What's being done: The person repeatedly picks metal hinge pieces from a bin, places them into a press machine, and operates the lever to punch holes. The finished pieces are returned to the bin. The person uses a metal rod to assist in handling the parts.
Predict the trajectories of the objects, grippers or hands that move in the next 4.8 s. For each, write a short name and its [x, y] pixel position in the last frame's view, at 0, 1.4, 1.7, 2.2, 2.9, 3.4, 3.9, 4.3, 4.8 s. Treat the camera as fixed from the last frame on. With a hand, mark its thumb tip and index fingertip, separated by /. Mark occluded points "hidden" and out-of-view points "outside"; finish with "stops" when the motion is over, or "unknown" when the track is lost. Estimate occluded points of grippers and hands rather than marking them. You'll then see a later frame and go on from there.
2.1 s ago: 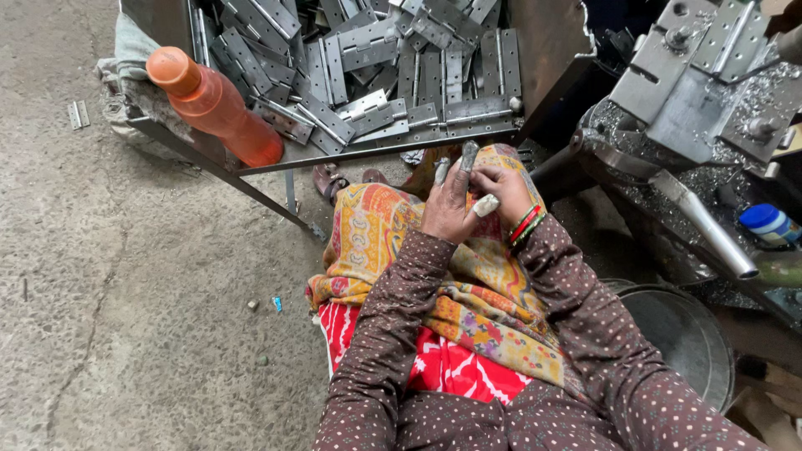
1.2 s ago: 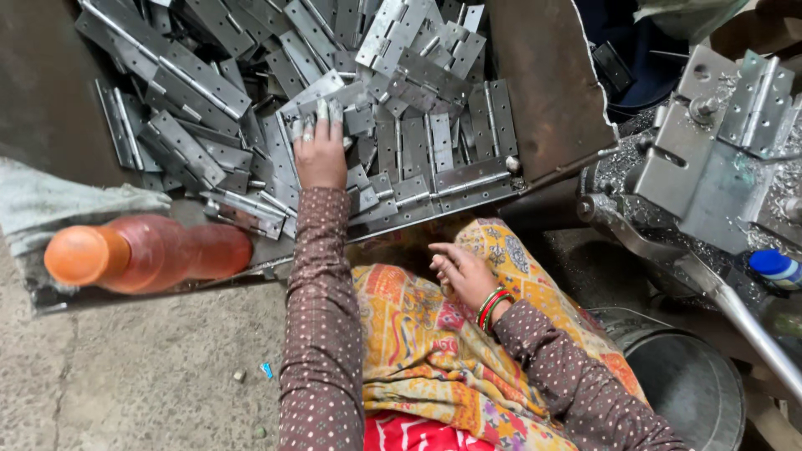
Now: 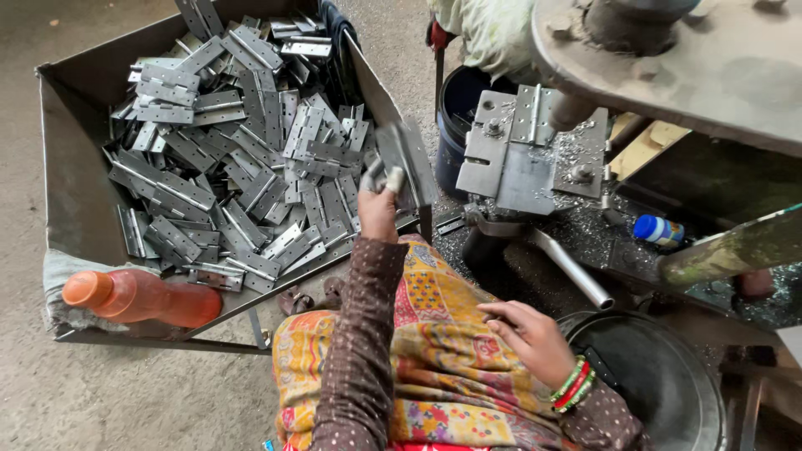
metal press lever handle: [570, 267] [548, 273] [542, 274] [529, 290] [536, 283] [532, 287] [524, 284] [548, 261] [554, 274]
steel hinge: [403, 163] [532, 171] [530, 168] [529, 166] [531, 147] [538, 132] [543, 112] [542, 166] [540, 178]
left hand: [392, 175]/[380, 161] [523, 215]/[518, 200] [516, 208]/[513, 194] [511, 203]/[508, 191] [517, 186]/[513, 175] [519, 173]/[517, 168] [519, 149]/[518, 152] [520, 211]/[522, 200] [528, 187]/[507, 187]
right hand: [490, 325]/[482, 306] [549, 305]/[571, 273] [537, 300]/[565, 299] [523, 307]/[541, 307] [532, 308]/[551, 299] [522, 307]/[540, 299] [517, 303]/[531, 296] [560, 271]/[585, 253] [576, 274]/[598, 261]

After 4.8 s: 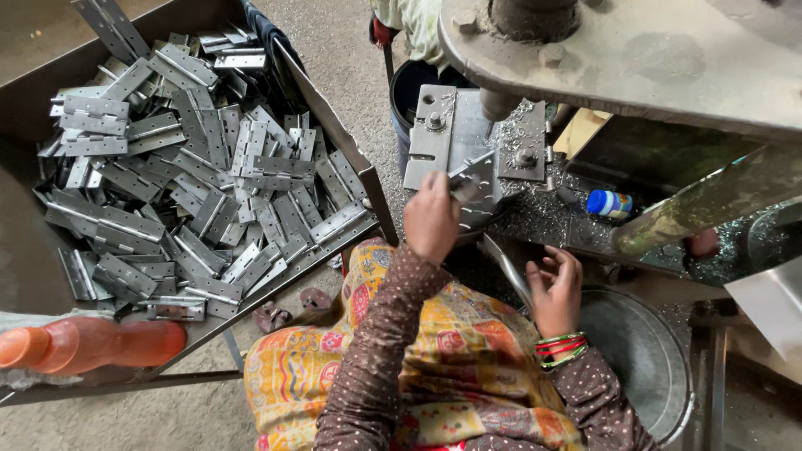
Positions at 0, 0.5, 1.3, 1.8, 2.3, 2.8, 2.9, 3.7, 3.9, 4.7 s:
metal press lever handle: [509, 269] [509, 269] [496, 277] [503, 269] [505, 267] [498, 278] [500, 275] [502, 264] [492, 279] [493, 283]
steel hinge: [470, 182] [466, 166] [470, 156] [463, 147] [470, 151] [468, 149] [468, 153] [473, 133] [472, 126] [468, 117]
left hand: [468, 189]/[448, 192] [464, 180]/[459, 162] [460, 183]/[456, 170] [461, 176]/[459, 166] [466, 185]/[463, 180] [461, 177]/[459, 166] [461, 180]/[458, 172] [465, 170]/[464, 159] [464, 162]/[463, 154] [464, 152]/[461, 152]
right hand: [529, 268]/[548, 252] [528, 266]/[544, 252] [488, 300]/[507, 286] [496, 296]/[521, 286] [499, 294]/[524, 283] [491, 299]/[513, 281] [497, 297]/[520, 281] [499, 296]/[524, 288] [489, 298]/[509, 292] [485, 302]/[505, 291]

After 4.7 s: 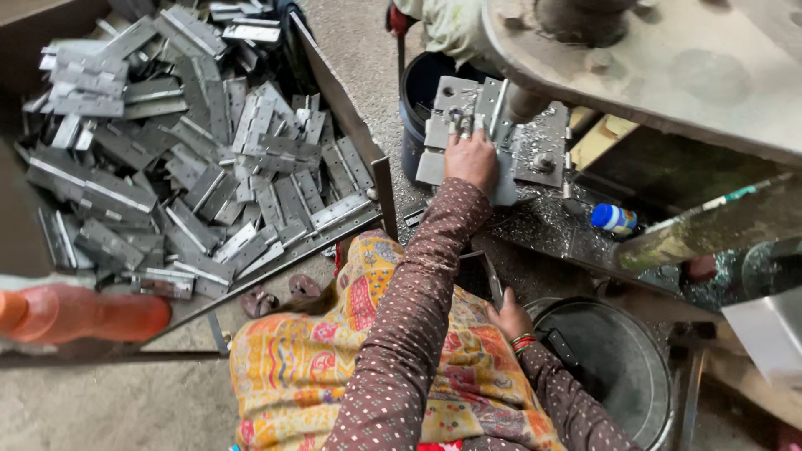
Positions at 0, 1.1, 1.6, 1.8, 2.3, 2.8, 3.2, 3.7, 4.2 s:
metal press lever handle: [494, 283] [508, 263] [501, 263] [503, 266] [504, 268] [503, 268] [495, 279] [489, 283] [499, 270]
steel hinge: [341, 209] [350, 203] [358, 153] [374, 167] [476, 184] [487, 168] [485, 164] [485, 164] [488, 134]
left hand: [486, 148]/[482, 148] [337, 209]/[336, 198] [334, 165]/[332, 153] [358, 166]/[352, 158] [462, 188]/[434, 169] [490, 194]/[476, 186] [480, 191]/[471, 180] [479, 187]/[471, 179] [481, 168]/[475, 157]
right hand: [484, 302]/[504, 292] [520, 269]/[530, 260] [516, 278]/[525, 267] [515, 280]/[524, 269] [515, 280]/[525, 270] [505, 288]/[523, 270] [488, 303]/[506, 290] [484, 299]/[503, 290] [494, 295]/[513, 293]

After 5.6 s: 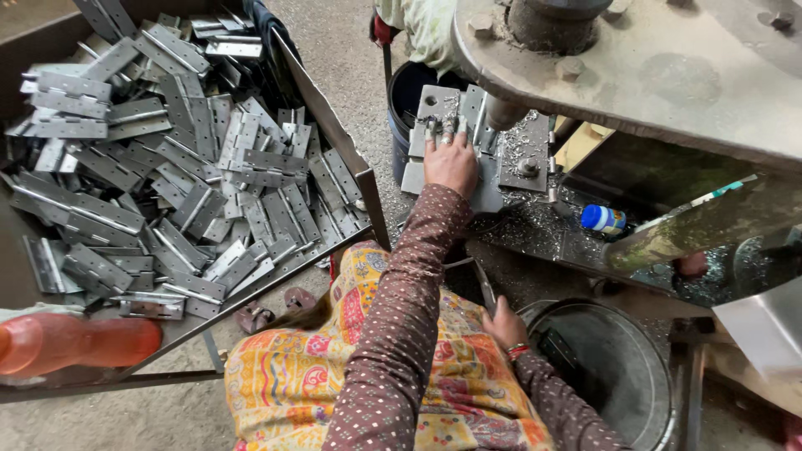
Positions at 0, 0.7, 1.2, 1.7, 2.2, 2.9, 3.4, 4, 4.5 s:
metal press lever handle: [486, 288] [504, 276] [502, 278] [496, 276] [491, 290] [491, 290] [488, 290] [486, 293] [496, 272]
steel hinge: [479, 123] [486, 205] [446, 173] [478, 183] [478, 176] [474, 160] [476, 143] [477, 128] [476, 125]
left hand: [468, 153]/[464, 152] [476, 232]/[477, 213] [475, 187]/[472, 168] [483, 205]/[467, 196] [477, 202]/[461, 192] [470, 198]/[461, 190] [466, 202]/[462, 202] [468, 174]/[467, 177] [335, 240]/[317, 229]
right hand: [480, 307]/[498, 293] [520, 282]/[539, 265] [516, 286]/[534, 270] [510, 289]/[526, 274] [481, 312]/[502, 296] [484, 315]/[505, 298] [478, 313]/[498, 304] [479, 311]/[497, 304] [509, 285]/[521, 268]

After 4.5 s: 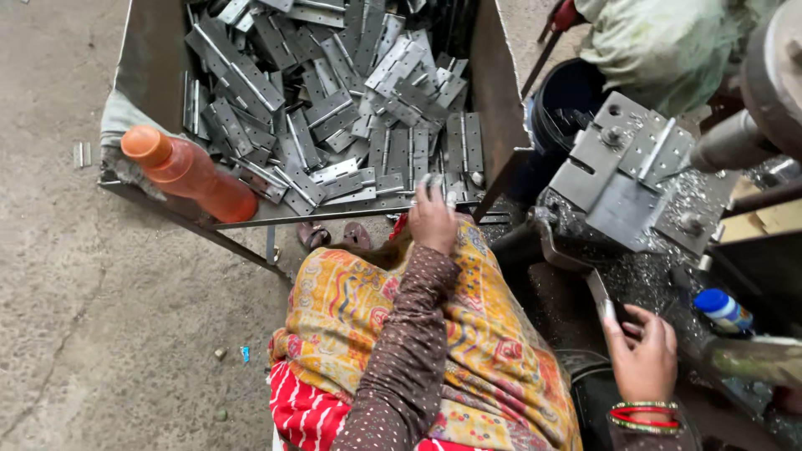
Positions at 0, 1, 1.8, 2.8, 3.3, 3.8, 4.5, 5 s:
metal press lever handle: [601, 298] [607, 301] [609, 310] [558, 316] [585, 308] [588, 307] [583, 308] [592, 306]
steel hinge: [414, 160] [509, 126] [600, 185] [635, 196] [647, 173] [653, 174] [665, 150] [680, 149]
left hand: [450, 195]/[436, 177] [499, 145]/[485, 139] [594, 194]/[570, 160] [633, 230]/[609, 200] [619, 207]/[619, 188] [615, 216]/[611, 208] [623, 190]/[620, 189] [633, 192]/[621, 196]
right hand: [612, 318]/[632, 308] [610, 319]/[624, 313] [607, 324]/[624, 315] [546, 332]/[568, 329] [569, 331]/[596, 331] [569, 338]/[596, 342] [568, 334]/[596, 334] [585, 332]/[612, 330]

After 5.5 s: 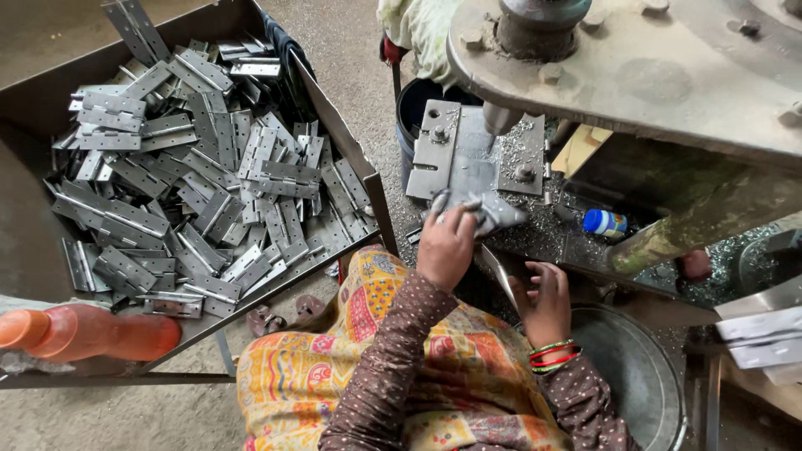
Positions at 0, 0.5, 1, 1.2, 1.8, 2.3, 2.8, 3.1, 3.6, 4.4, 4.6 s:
metal press lever handle: [501, 276] [500, 270] [496, 276] [485, 291] [489, 289] [497, 278] [500, 279] [488, 289] [504, 262] [515, 261] [506, 259]
steel hinge: [482, 213] [466, 174] [473, 179] [470, 175] [471, 154] [477, 144] [479, 138] [478, 127] [483, 117] stops
left hand: [472, 222]/[470, 213] [465, 189]/[452, 169] [467, 200]/[461, 183] [463, 199]/[460, 183] [463, 182]/[459, 166] [466, 181]/[464, 172] [465, 183]/[464, 181] [466, 170]/[462, 168] [330, 237]/[320, 214] [241, 257]/[242, 234] [244, 245]/[248, 239]
right hand: [512, 278]/[530, 262] [512, 279]/[528, 265] [498, 293]/[518, 276] [481, 311]/[499, 298] [486, 307]/[502, 301] [494, 306]/[513, 299] [498, 311]/[520, 308] [483, 307]/[501, 300] [507, 282]/[525, 270] [513, 278]/[530, 262] [504, 277]/[520, 262]

